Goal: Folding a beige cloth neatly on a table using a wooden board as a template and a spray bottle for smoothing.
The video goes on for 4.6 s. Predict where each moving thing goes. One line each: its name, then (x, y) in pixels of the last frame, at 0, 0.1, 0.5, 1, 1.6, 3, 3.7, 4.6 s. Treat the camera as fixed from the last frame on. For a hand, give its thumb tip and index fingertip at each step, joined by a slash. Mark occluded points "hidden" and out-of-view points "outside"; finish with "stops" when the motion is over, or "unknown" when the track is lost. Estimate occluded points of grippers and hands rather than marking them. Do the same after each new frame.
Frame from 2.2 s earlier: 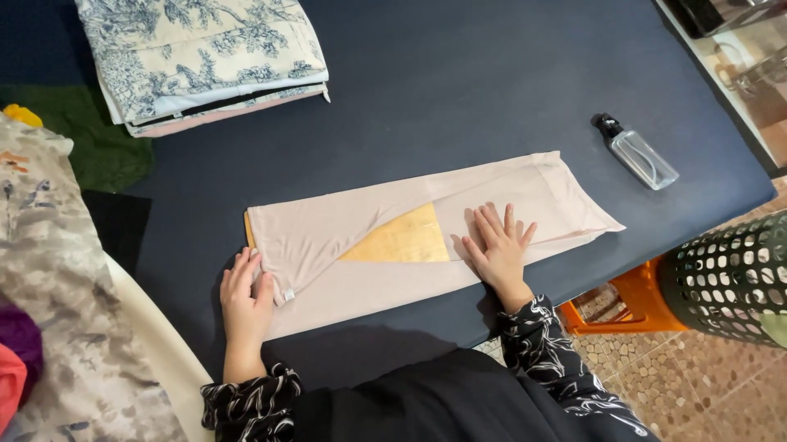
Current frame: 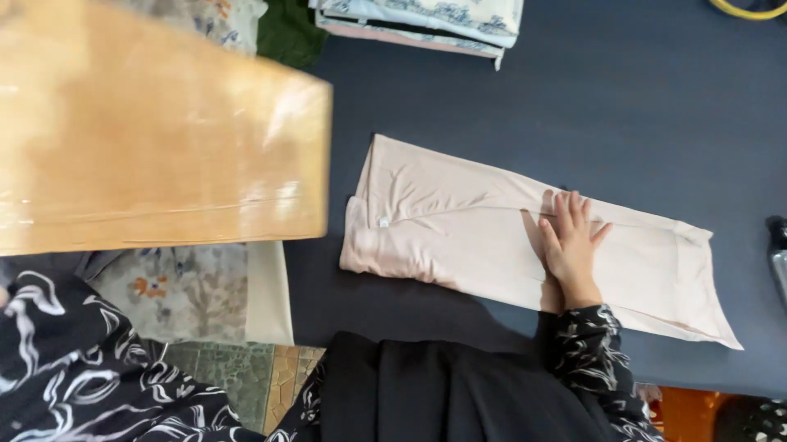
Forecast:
beige cloth: (516, 239) (516, 239) (516, 239) (506, 250) (509, 247) (515, 256) (507, 269) (496, 271)
wooden board: hidden hidden (503, 177) (553, 163) (554, 163) (697, 92) stops
right hand: (540, 221)/(554, 198) (536, 223)/(544, 198) (582, 239)/(595, 208) (590, 244)/(577, 228) (595, 248)/(582, 228) (645, 200)/(667, 184) (578, 213)/(579, 207) (671, 220)/(694, 208)

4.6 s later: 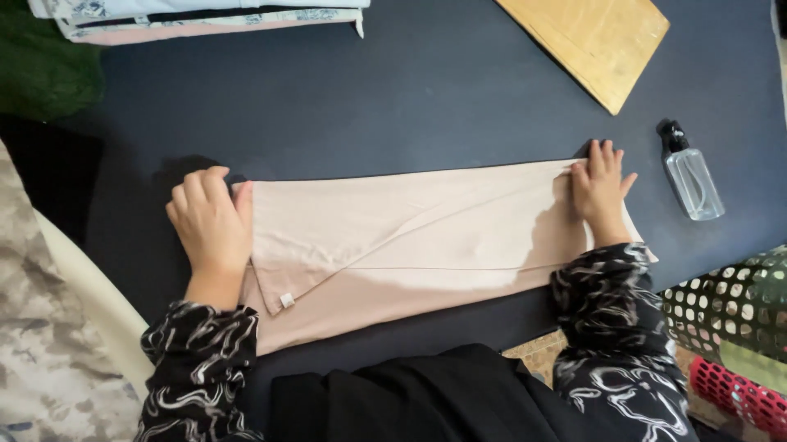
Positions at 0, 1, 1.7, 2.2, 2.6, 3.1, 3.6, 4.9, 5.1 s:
beige cloth: (430, 243) (434, 244) (552, 240) (552, 240) (552, 240) (552, 240) (552, 240) (454, 241) (449, 243)
wooden board: (590, 37) outside (392, 233) (355, 286) (363, 280) (364, 285) (366, 279) (558, 19) (558, 19)
left hand: (248, 183)/(229, 179) (257, 322)/(259, 320) (230, 339)/(251, 323) (237, 319)/(233, 303) (234, 317)/(229, 300) (238, 321)/(232, 303) (239, 323)/(233, 309) (262, 332)/(261, 327) (246, 333)/(248, 324)
right hand: (580, 161)/(598, 141) (580, 81)/(595, 92) (515, 260)/(517, 239) (457, 307)/(473, 267) (457, 311)/(468, 268) (461, 313)/(471, 272) (461, 316)/(470, 273) (318, 308)/(300, 299) (286, 307)/(279, 300)

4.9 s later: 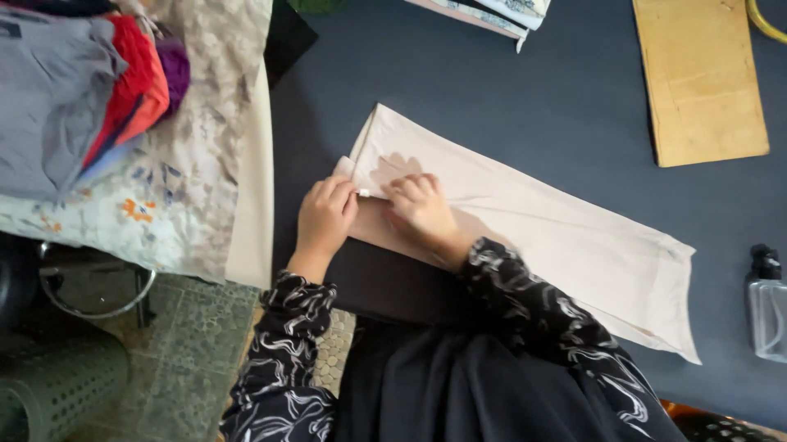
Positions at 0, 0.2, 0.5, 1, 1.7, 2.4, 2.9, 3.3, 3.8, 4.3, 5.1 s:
beige cloth: (516, 227) (512, 225) (498, 220) (519, 227) (489, 230) stops
wooden board: (701, 76) (701, 76) (701, 76) (701, 76) (701, 76) (705, 72) (576, 172) (431, 196) (426, 195) (432, 191) (735, 290)
left hand: (352, 193)/(354, 188) (349, 178)/(353, 173) (343, 201)/(350, 197) (371, 107)/(363, 109) (381, 137)/(377, 103) (378, 227)/(367, 192) (388, 136)/(378, 111) (339, 195)/(337, 192) (330, 191)/(327, 178) (329, 184)/(328, 172) (738, 383)/(786, 363)
right hand: (393, 206)/(387, 189) (376, 187)/(374, 180) (369, 210)/(363, 192) (455, 189)/(480, 159) (493, 189)/(520, 163) (686, 146)/(679, 141) (634, 273)/(635, 249) (502, 278)/(502, 267) (483, 272)/(509, 253) (501, 273)/(513, 250) (714, 365)/(737, 358)

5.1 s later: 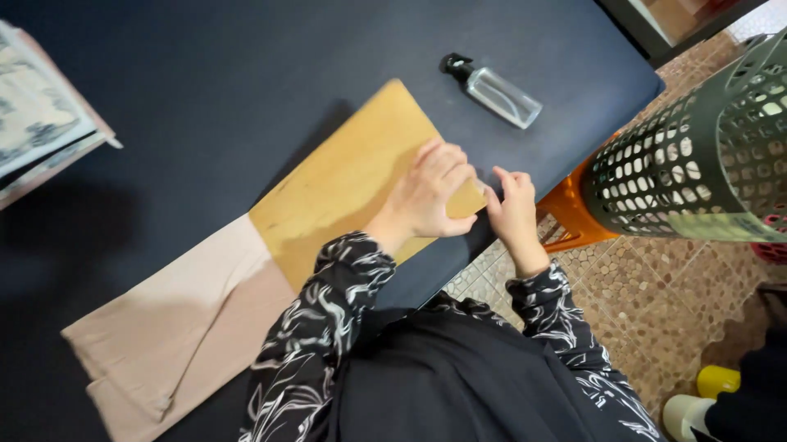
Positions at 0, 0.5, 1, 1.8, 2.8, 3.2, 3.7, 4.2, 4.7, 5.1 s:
beige cloth: (197, 317) (211, 304) (208, 315) (168, 334) (275, 278) (263, 288) (183, 347) (178, 350) (171, 362) (187, 327)
wooden board: (363, 190) (363, 200) (353, 211) (317, 209) (257, 99) stops
left hand: (470, 218)/(469, 177) (458, 187)/(451, 165) (409, 181)/(401, 158) (215, 208)/(212, 218) (456, 215)/(455, 214) (444, 213)/(444, 208) (259, 331)/(248, 315) (111, 441)/(101, 432) outside outside/(52, 438)
right hand: (485, 192)/(490, 172) (477, 188)/(484, 190) (452, 213)/(455, 213) (447, 225)/(451, 195) (424, 141)/(400, 136) (402, 149)/(388, 143) (214, 213)/(202, 222) (54, 361)/(34, 367) (36, 365)/outside (183, 239)/(166, 226)

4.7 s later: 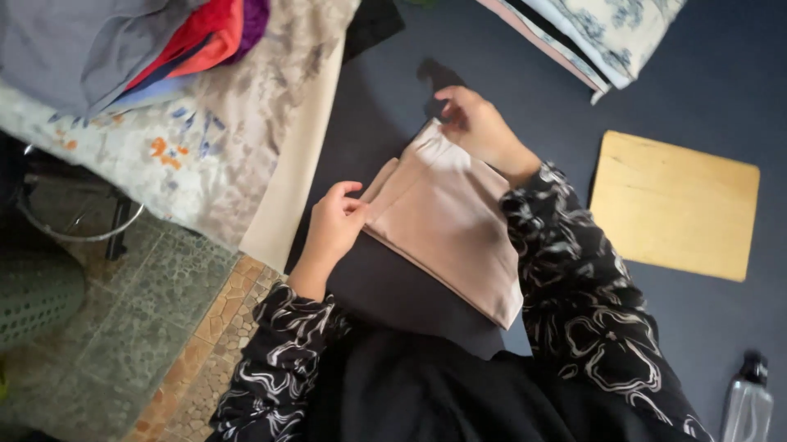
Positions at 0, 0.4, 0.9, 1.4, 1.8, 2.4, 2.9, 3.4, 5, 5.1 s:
beige cloth: (445, 223) (473, 222) (473, 222) (472, 226) (488, 219) outside outside outside outside outside
left hand: (365, 209)/(358, 189) (382, 195)/(390, 170) (460, 176)/(463, 143) (411, 196)/(394, 190) (430, 167)/(436, 150) outside outside outside outside outside
right hand: (447, 134)/(439, 99) (589, 215)/(594, 196) (524, 248)/(555, 224) (533, 280)/(535, 275) (562, 257)/(570, 229) outside outside/(698, 9) outside outside outside

